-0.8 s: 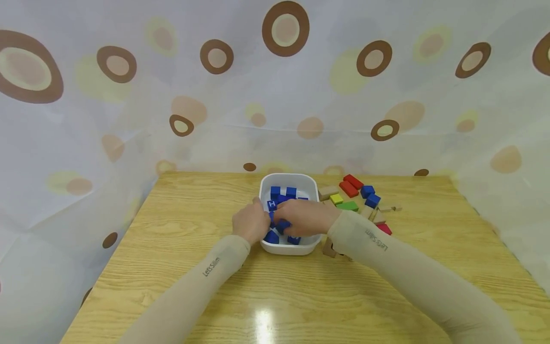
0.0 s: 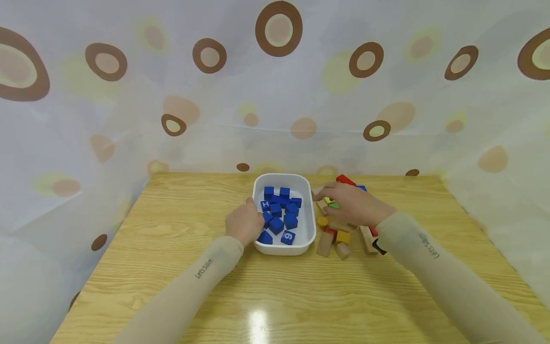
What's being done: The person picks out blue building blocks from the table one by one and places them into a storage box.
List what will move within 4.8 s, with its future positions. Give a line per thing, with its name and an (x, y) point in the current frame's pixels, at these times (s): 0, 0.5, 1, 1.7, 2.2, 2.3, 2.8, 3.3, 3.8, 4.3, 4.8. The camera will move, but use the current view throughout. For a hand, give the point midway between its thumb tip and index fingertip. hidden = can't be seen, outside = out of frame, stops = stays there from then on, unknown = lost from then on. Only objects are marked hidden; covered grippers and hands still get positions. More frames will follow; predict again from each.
blue wooden cube: (362, 189) (360, 190) (359, 191) (359, 192) (347, 187) (341, 187) (315, 198) (290, 220) (283, 235) (277, 240) (278, 241)
right hand: (323, 206) (344, 193) (355, 191) (357, 193) (344, 189) (339, 189) (315, 201) (292, 222) (282, 237) (283, 238) (304, 225)

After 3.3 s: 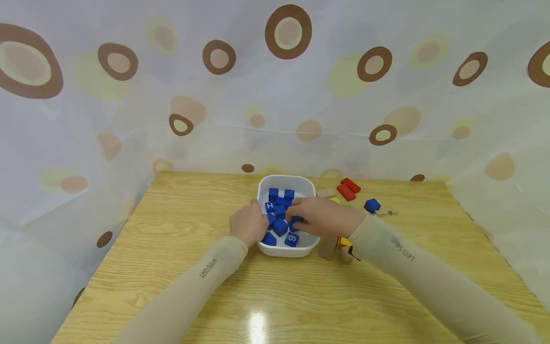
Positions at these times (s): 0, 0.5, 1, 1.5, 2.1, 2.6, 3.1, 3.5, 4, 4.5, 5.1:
blue wooden cube: (295, 222) (288, 236) (281, 242) stops
blue wooden cube: (372, 205) (372, 205) (372, 205) (372, 205) (372, 205) (372, 205) (372, 206) (372, 204) (358, 199) (325, 204) (304, 214)
right hand: (297, 224) (286, 239) (288, 240) (309, 227) (342, 209) (361, 204) (371, 207) (371, 205) (356, 200) (324, 206) (305, 218)

